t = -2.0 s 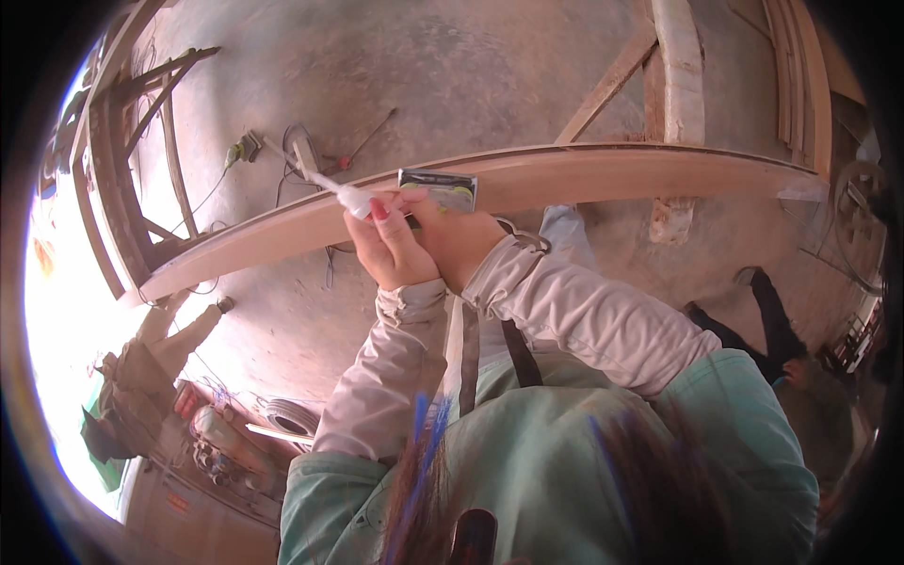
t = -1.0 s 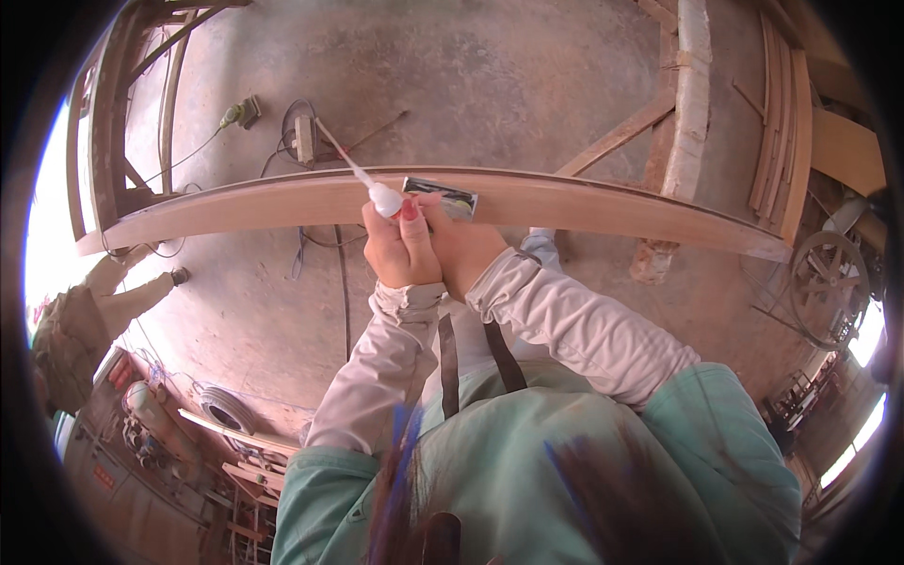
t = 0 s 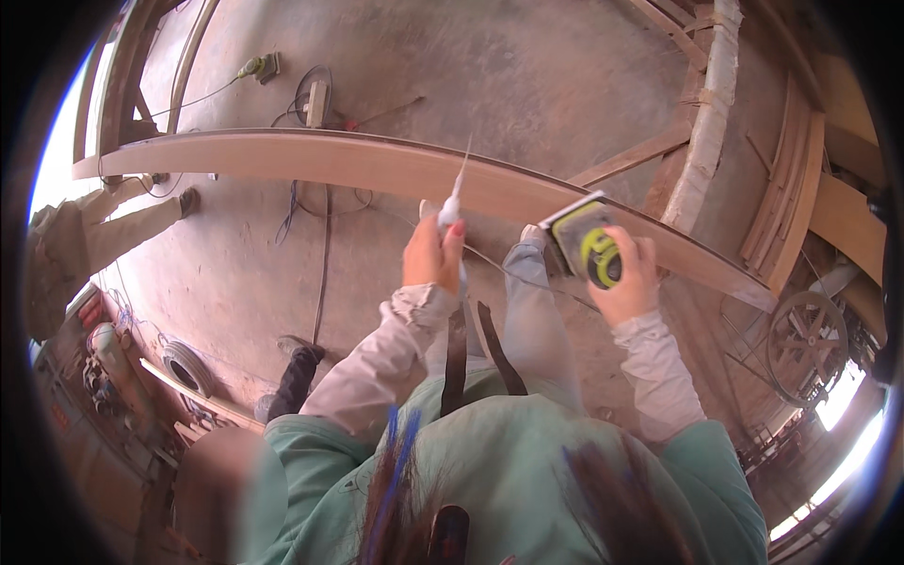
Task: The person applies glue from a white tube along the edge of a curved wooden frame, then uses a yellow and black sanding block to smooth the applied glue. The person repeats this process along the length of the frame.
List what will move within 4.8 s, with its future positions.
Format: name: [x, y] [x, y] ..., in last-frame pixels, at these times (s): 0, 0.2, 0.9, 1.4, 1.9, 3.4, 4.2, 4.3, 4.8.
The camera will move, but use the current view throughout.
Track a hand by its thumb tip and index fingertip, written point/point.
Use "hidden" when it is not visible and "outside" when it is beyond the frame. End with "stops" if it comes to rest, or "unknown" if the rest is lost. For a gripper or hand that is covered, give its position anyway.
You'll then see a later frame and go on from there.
white glue bottle with long nozzle: [449, 216] [428, 235] [419, 229] [400, 235] [362, 230] [330, 209] [346, 123] [358, 121] [387, 129]
yellow-green and black sander: [588, 243] [611, 255] [594, 260] [589, 256] [536, 216] [444, 186] [417, 148] [425, 150] [450, 162]
left hand: [460, 224]/[450, 224] [433, 240]/[420, 252] [427, 230]/[406, 248] [408, 239]/[390, 256] [367, 235]/[376, 237] [331, 215]/[349, 212] [354, 123]/[366, 128] [362, 124]/[375, 129] [399, 135]/[406, 136]
right hand: [596, 276]/[607, 230] [621, 287]/[637, 243] [606, 291]/[624, 246] [604, 285]/[618, 240] [550, 249]/[549, 197] [461, 217]/[431, 176] [398, 199]/[373, 179] [406, 202]/[381, 182] [439, 212]/[424, 197]

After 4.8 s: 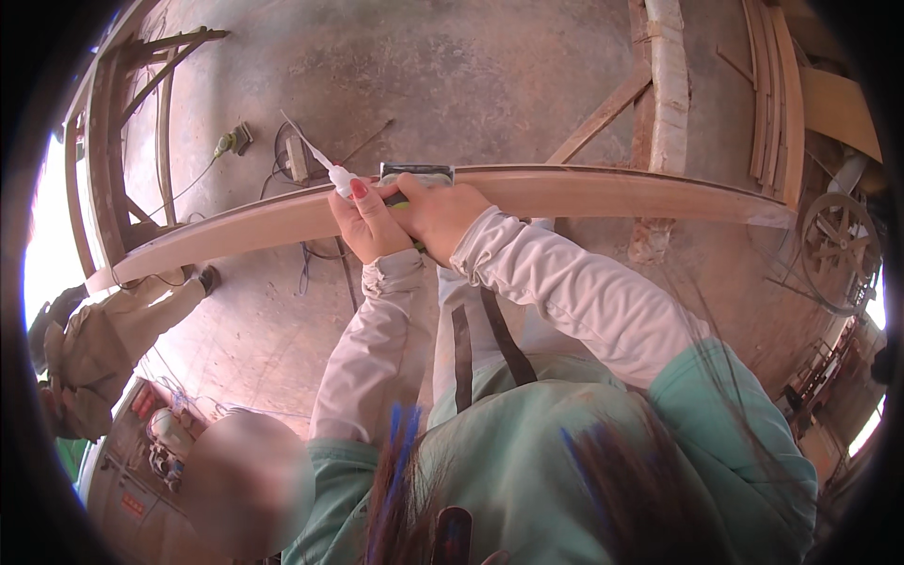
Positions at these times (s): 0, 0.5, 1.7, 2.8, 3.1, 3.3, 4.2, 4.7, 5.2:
white glue bottle with long nozzle: [343, 181] [387, 172] [316, 199] [397, 170] [447, 164] [493, 164] [365, 176] [423, 157] [433, 226]
yellow-green and black sander: [411, 189] [441, 184] [386, 199] [447, 186] [489, 190] [483, 202] [420, 188] [469, 183] [559, 216]
left hand: [352, 185]/[364, 179] [402, 173]/[405, 172] [321, 204]/[341, 199] [409, 174]/[418, 175] [462, 170]/[458, 169] [501, 174]/[488, 170] [375, 179]/[390, 178] [439, 163]/[437, 164] [442, 234]/[439, 235]
right hand: [417, 237]/[400, 227] [457, 228]/[432, 215] [394, 249]/[371, 233] [461, 231]/[437, 210] [499, 236]/[477, 210] [520, 240]/[498, 213] [437, 233]/[408, 213] [483, 226]/[452, 202] [581, 248]/[568, 200]

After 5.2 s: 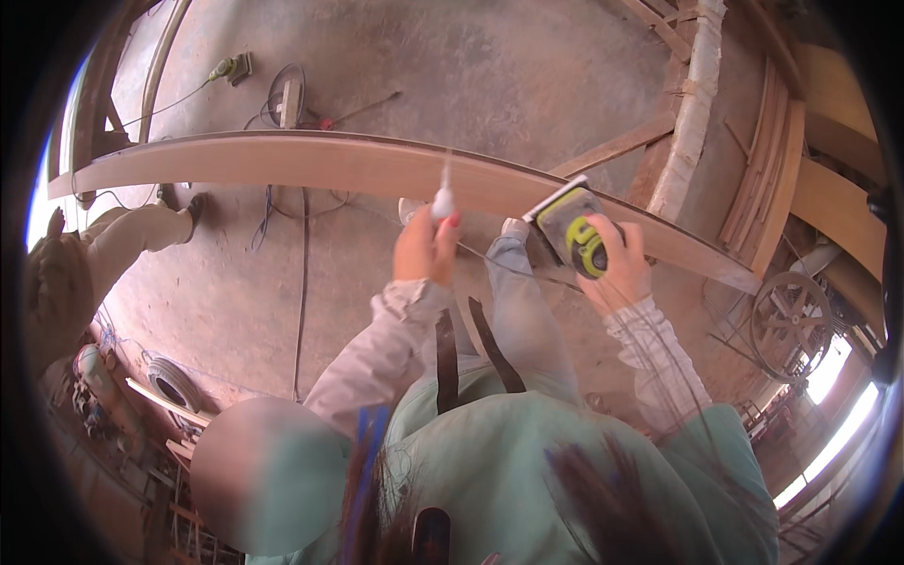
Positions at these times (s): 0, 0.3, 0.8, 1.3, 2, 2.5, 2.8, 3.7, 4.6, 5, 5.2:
white glue bottle with long nozzle: [444, 206] [402, 240] [406, 225] [381, 242] [317, 111] [411, 110] [504, 122] [403, 123] [442, 149] [374, 161] [401, 154]
yellow-green and black sander: [573, 230] [576, 243] [563, 251] [558, 248] [384, 156] [453, 158] [512, 173] [440, 166] [474, 186] [420, 184] [445, 185]
left hand: [454, 217]/[446, 217] [409, 247]/[399, 253] [409, 239]/[391, 250] [389, 245]/[377, 258] [317, 121]/[338, 121] [424, 119]/[420, 128] [518, 139]/[497, 135] [417, 136]/[412, 135] [456, 161]/[445, 157] [397, 170]/[394, 168] [413, 163]/[413, 163]
right hand: [583, 267]/[590, 217] [586, 279]/[595, 233] [575, 285]/[584, 241] [571, 280]/[577, 233] [373, 205]/[344, 182] [436, 201]/[424, 172] [498, 217]/[495, 182] [432, 215]/[417, 190] [462, 238]/[451, 207] [424, 241]/[406, 220] [439, 240]/[421, 222]

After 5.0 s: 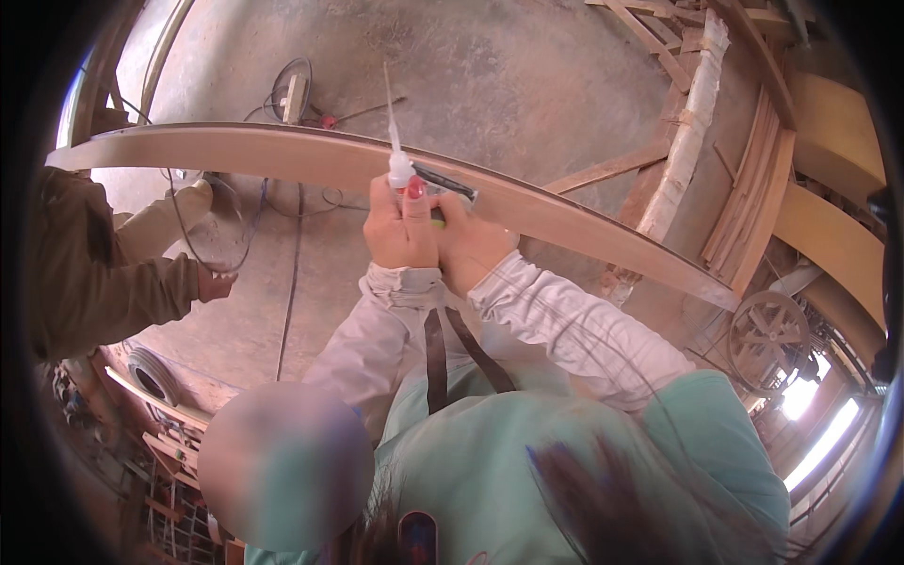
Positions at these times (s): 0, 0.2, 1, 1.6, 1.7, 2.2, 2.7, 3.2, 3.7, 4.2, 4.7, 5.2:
white glue bottle with long nozzle: [400, 171] [427, 166] [378, 166] [519, 169] [572, 191] [312, 121] [499, 134] [419, 128] [355, 122] [528, 202] [407, 240] [407, 234]
yellow-green and black sander: [439, 196] [463, 199] [428, 196] [524, 220] [512, 213] [386, 165] [509, 191] [454, 175] [412, 164] [571, 246] [583, 266] [568, 270]
left hand: [423, 182]/[416, 179] [439, 177]/[436, 176] [397, 177]/[405, 187] [530, 187]/[512, 183] [578, 210]/[553, 202] [327, 130]/[338, 136] [511, 150]/[489, 155] [434, 140]/[426, 147] [368, 130]/[373, 141] [534, 218]/[520, 208] [414, 245]/[396, 250] [415, 239]/[395, 246]
right hand: [436, 249]/[420, 229] [451, 250]/[435, 231] [418, 245]/[401, 222] [507, 255]/[499, 220] [531, 262]/[536, 226] [362, 208]/[350, 180] [487, 235]/[489, 188] [440, 219]/[428, 193] [392, 206]/[375, 183] [575, 281]/[594, 237] [587, 296]/[611, 260] [575, 303]/[594, 263]

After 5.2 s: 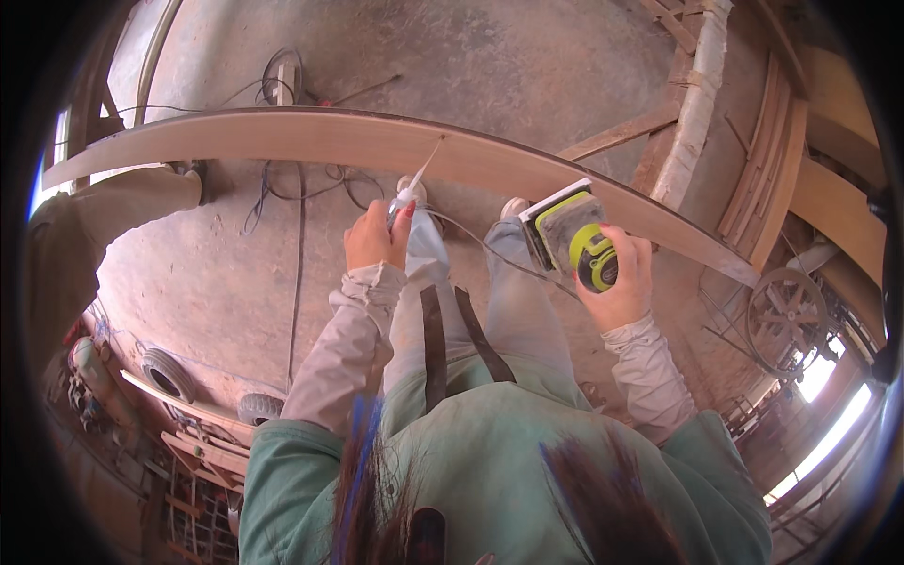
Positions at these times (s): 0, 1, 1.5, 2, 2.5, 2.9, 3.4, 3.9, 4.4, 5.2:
white glue bottle with long nozzle: [401, 206] [340, 169] [446, 99] [465, 104] [338, 70] [544, 116] [336, 86] [439, 85] [563, 162] [420, 84]
yellow-green and black sander: [576, 237] [437, 176] [482, 145] [490, 150] [398, 114] [479, 146] [413, 129] [481, 139] [497, 175] [471, 133]
left hand: [409, 211]/[389, 220] [344, 175]/[355, 166] [457, 108]/[451, 107] [473, 115]/[454, 108] [352, 73]/[359, 81] [558, 134]/[532, 118] [346, 88]/[358, 98] [453, 94]/[447, 104] [578, 179]/[552, 154] [439, 89]/[433, 93]
right hand: [586, 274]/[604, 228] [452, 207]/[415, 173] [436, 183]/[447, 147] [445, 180]/[459, 138] [354, 143]/[378, 119] [500, 184]/[515, 151] [365, 164]/[385, 126] [430, 175]/[454, 122] [518, 219]/[530, 172] [415, 159]/[439, 125]

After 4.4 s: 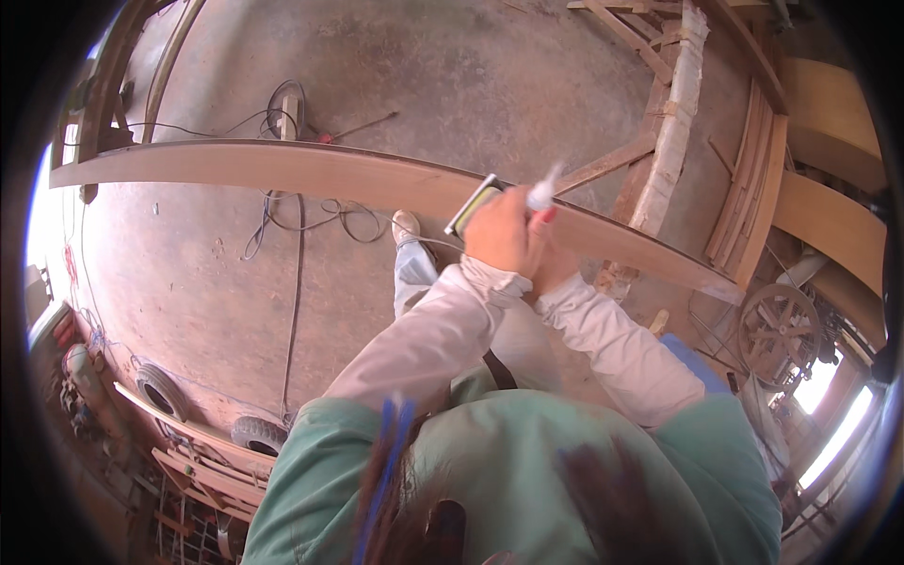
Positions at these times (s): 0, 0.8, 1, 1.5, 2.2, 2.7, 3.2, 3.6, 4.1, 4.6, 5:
white glue bottle with long nozzle: [540, 198] [417, 130] [530, 153] [550, 202] [413, 158] [589, 208] [476, 171] [639, 220] [527, 255] [482, 256] [476, 250]
yellow-green and black sander: [483, 210] [460, 173] [479, 185] [500, 210] [448, 183] [529, 219] [508, 201] [590, 228] [622, 279] stops
left hand: [553, 213]/[531, 191] [433, 136]/[427, 138] [542, 165]/[523, 162] [558, 219]/[541, 202] [422, 163]/[423, 163] [597, 226]/[577, 209] [490, 178]/[484, 173] [643, 236]/[626, 223] [530, 268]/[520, 256] [491, 262]/[470, 264] [486, 254]/[466, 259]
right hand: [503, 250]/[514, 207] [412, 196]/[433, 165] [493, 208]/[512, 178] [521, 255]/[526, 216] [416, 222]/[413, 202] [543, 257]/[555, 219] [470, 232]/[470, 205] [595, 268]/[609, 234] [621, 304]/[645, 274] stops

